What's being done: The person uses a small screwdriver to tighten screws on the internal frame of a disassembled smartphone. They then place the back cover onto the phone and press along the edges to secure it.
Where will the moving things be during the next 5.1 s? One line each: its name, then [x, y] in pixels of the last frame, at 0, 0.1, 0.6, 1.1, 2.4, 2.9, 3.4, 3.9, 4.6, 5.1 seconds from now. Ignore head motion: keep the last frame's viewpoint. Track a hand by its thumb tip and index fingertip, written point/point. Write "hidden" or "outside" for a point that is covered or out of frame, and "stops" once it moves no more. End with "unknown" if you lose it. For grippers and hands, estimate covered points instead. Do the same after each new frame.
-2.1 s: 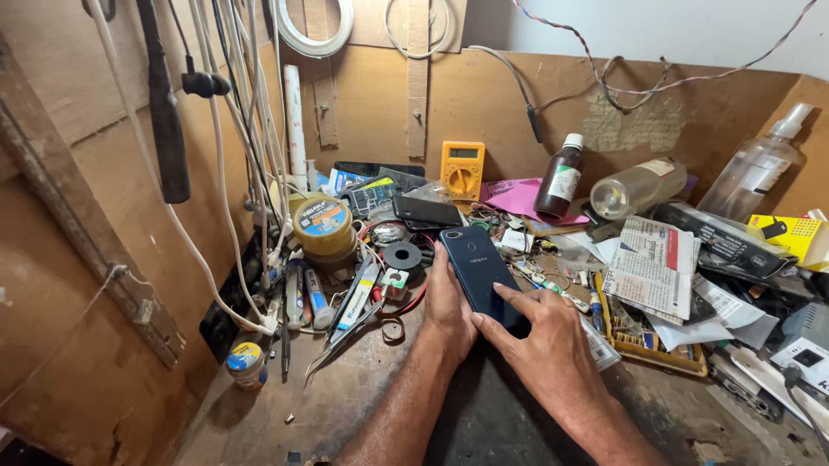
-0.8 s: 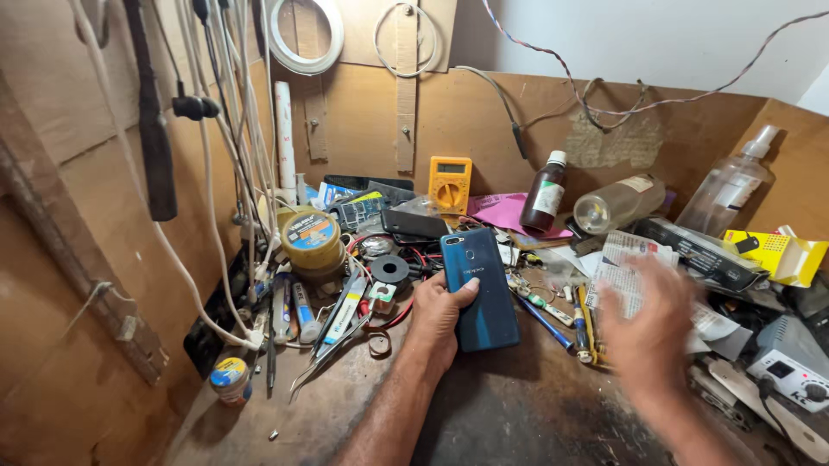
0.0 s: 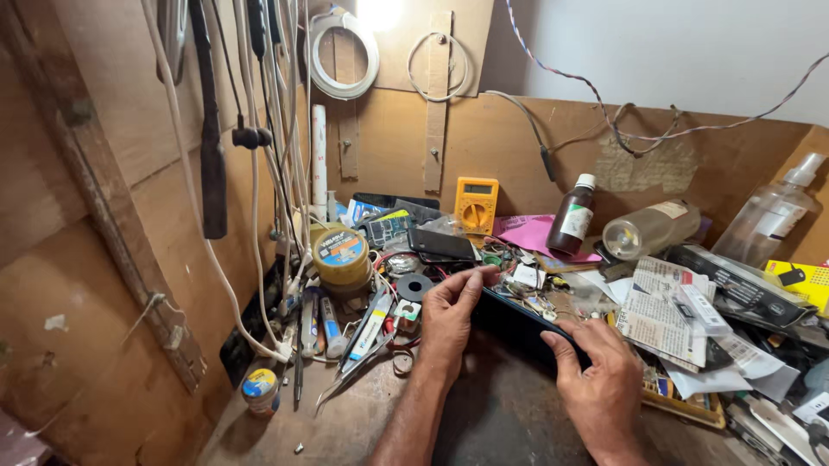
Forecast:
dark blue smartphone: [521, 324] [524, 326] [521, 327] [498, 321] [506, 322] [521, 328] [537, 333] [544, 323] [524, 312] [512, 309]
left hand: [480, 274]/[495, 267] [480, 278]/[491, 269] [483, 286]/[492, 287] [486, 293]/[492, 296] [485, 285]/[488, 290] [505, 305]/[499, 302] [505, 303]/[499, 300] [514, 302]/[512, 287] [505, 303]/[510, 304] [508, 308]/[510, 295]
right hand: [547, 332]/[559, 320] [548, 333]/[561, 320] [549, 334]/[559, 318] [503, 313]/[512, 306] [518, 317]/[526, 306] [546, 334]/[555, 321] [581, 350]/[585, 331] [587, 313]/[588, 300] [560, 283]/[561, 281] [529, 309]/[535, 306]

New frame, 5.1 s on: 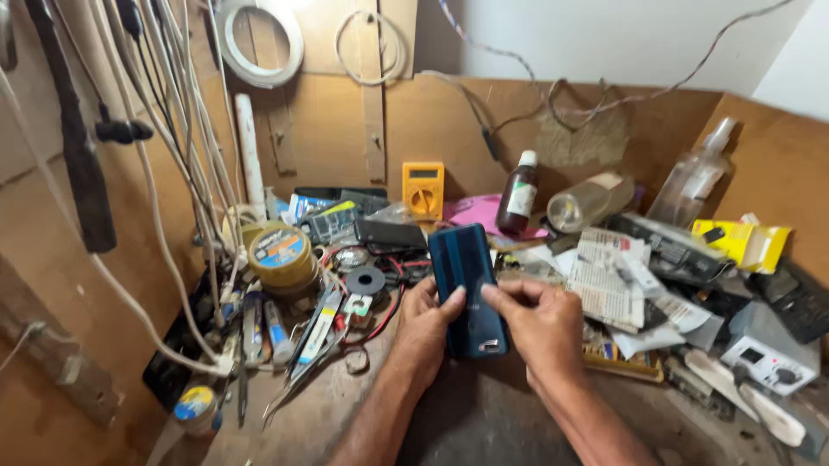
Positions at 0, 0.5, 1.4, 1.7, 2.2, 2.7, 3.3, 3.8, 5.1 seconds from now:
dark blue smartphone: [468, 291] [445, 284] [444, 284] [434, 285] [440, 285] [460, 298] [449, 307] [474, 307] [491, 295]
left hand: [464, 290]/[465, 277] [440, 283]/[444, 275] [444, 267]/[451, 270] [433, 265]/[438, 263] [450, 278]/[447, 266] [440, 265]/[435, 247] [420, 266]/[415, 250] [440, 275]/[433, 252] [474, 308]/[481, 295]
right hand: [483, 289]/[489, 285] [481, 317]/[487, 308] [484, 321]/[487, 309] [472, 314]/[472, 306] [471, 289]/[475, 292] [484, 286]/[487, 292] [484, 339]/[482, 316] [527, 316]/[526, 306] [510, 308]/[511, 291]

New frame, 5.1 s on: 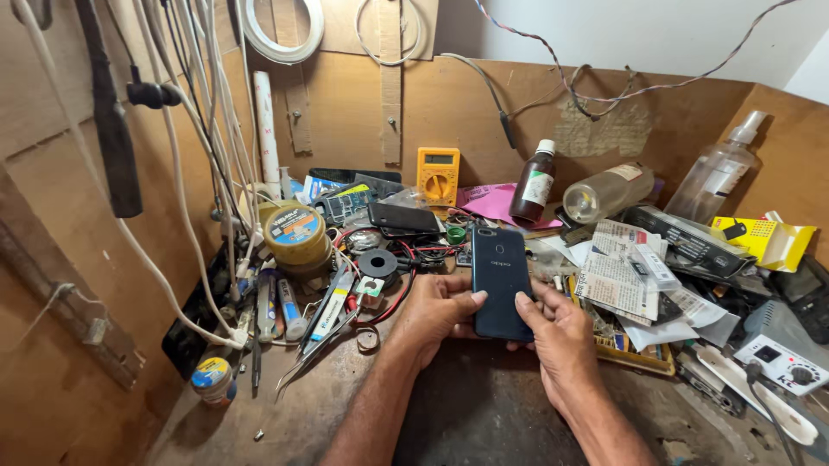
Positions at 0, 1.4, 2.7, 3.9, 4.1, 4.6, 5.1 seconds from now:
dark blue smartphone: [501, 283] [448, 292] [467, 310] [479, 308] [482, 309] [474, 303] [483, 324]
left hand: [484, 295]/[491, 284] [446, 266]/[437, 252] [467, 276]/[463, 265] [479, 273]/[476, 262] [483, 274]/[481, 266] [472, 267]/[473, 262] [497, 291]/[490, 273]
right hand: [520, 297]/[522, 281] [486, 319]/[480, 304] [556, 276]/[553, 275] [497, 255]/[500, 251] [506, 252]/[509, 251] [508, 259]/[507, 270] [506, 232]/[498, 239]

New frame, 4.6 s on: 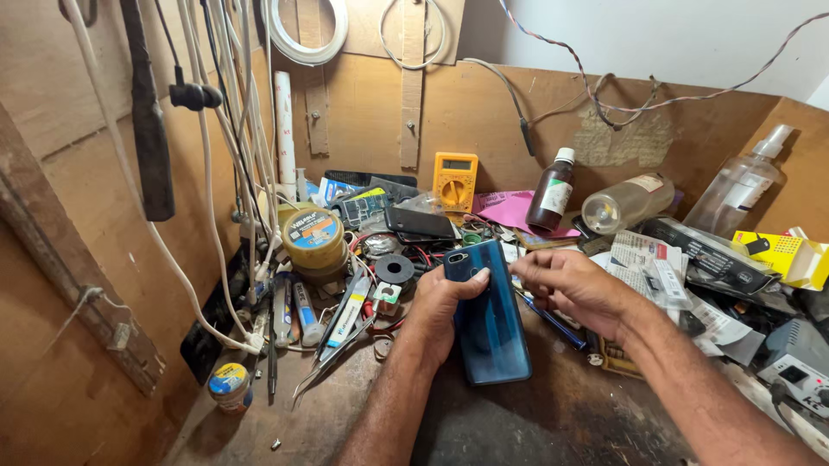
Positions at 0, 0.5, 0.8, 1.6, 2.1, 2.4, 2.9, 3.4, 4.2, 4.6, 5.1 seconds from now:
dark blue smartphone: [487, 312] [496, 333] [481, 316] [452, 290] [452, 290] [453, 291] [483, 317] [493, 337] [495, 336] [495, 338] [485, 312]
thin rubber band: [510, 269] [521, 258] [488, 264] [471, 282] [471, 277] [469, 279] [499, 315] [509, 338] [513, 338] [513, 338] [501, 311]
left hand: [487, 275]/[487, 269] [511, 300]/[504, 281] [483, 279]/[474, 270] [432, 255]/[423, 248] [432, 254]/[421, 246] [436, 257]/[428, 250] [483, 281]/[472, 260] [503, 301]/[500, 277] [506, 304]/[503, 277] [506, 303]/[504, 278] [481, 279]/[479, 267]
right hand: [523, 268]/[521, 279] [520, 240]/[512, 247] [510, 287]/[501, 288] [515, 323]/[517, 326] [512, 322]/[512, 317] [513, 327]/[511, 313] [526, 268]/[522, 257] [522, 274]/[513, 268] [528, 275]/[524, 269] [530, 276]/[524, 269] [533, 260]/[524, 258]

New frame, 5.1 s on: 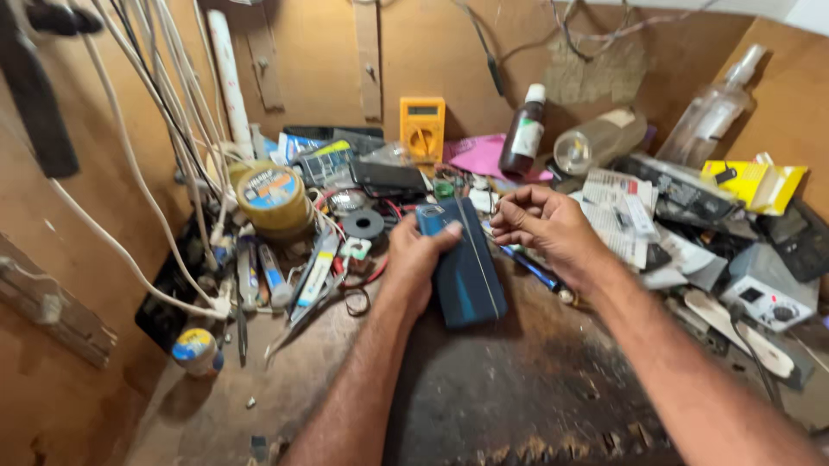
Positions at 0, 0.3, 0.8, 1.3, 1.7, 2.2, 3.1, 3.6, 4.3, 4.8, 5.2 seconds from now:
dark blue smartphone: [462, 261] [441, 241] [446, 239] [448, 236] [449, 236] [449, 239] [444, 242] [454, 239] [483, 233] [492, 278] [457, 261]
thin rubber band: [478, 259] [454, 228] [459, 226] [462, 231] [463, 228] [461, 234] [459, 236] [467, 229] [486, 214] [472, 277] [440, 266]
left hand: [457, 229]/[454, 217] [430, 213]/[428, 201] [455, 239]/[439, 212] [452, 238]/[447, 217] [453, 237]/[448, 217] [453, 240]/[446, 216] [449, 244]/[441, 218] [447, 227]/[452, 218] [457, 231]/[457, 225] [482, 247]/[487, 243] [451, 242]/[444, 217]
right hand: [507, 206]/[499, 205] [483, 269]/[485, 255] [480, 268]/[484, 252] [489, 274]/[484, 248] [492, 270]/[483, 246] [488, 279]/[483, 248] [490, 274]/[482, 259] [487, 277]/[480, 272] [530, 244]/[520, 243] [505, 215]/[495, 219] [527, 198]/[524, 198]

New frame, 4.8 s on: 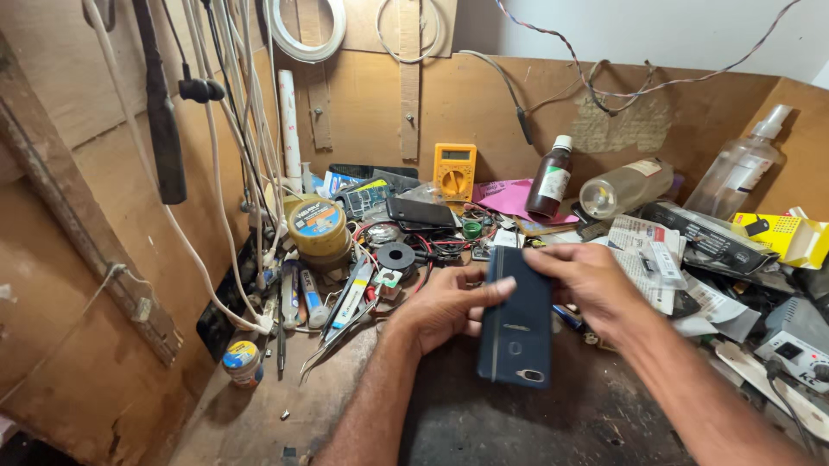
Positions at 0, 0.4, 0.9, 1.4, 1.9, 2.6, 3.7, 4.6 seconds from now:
dark blue smartphone: [517, 317] [482, 298] [482, 306] [487, 306] [487, 303] [493, 305] [498, 321] [501, 324]
thin rubber band: [496, 315] [465, 302] [466, 308] [471, 310] [469, 308] [472, 310] [480, 316] [485, 323]
left hand: [507, 285]/[512, 282] [477, 278]/[471, 254] [475, 279]/[454, 251] [480, 275]/[464, 261] [482, 270]/[482, 264] [490, 270]/[491, 262] [510, 288]/[504, 271] [515, 291]/[508, 280]
right hand: [531, 256]/[521, 258] [553, 241]/[551, 240] [525, 260]/[536, 257] [542, 259]/[555, 258] [539, 242]/[544, 237] [514, 265]/[516, 265] [482, 242]/[487, 246] [515, 222]/[520, 233]

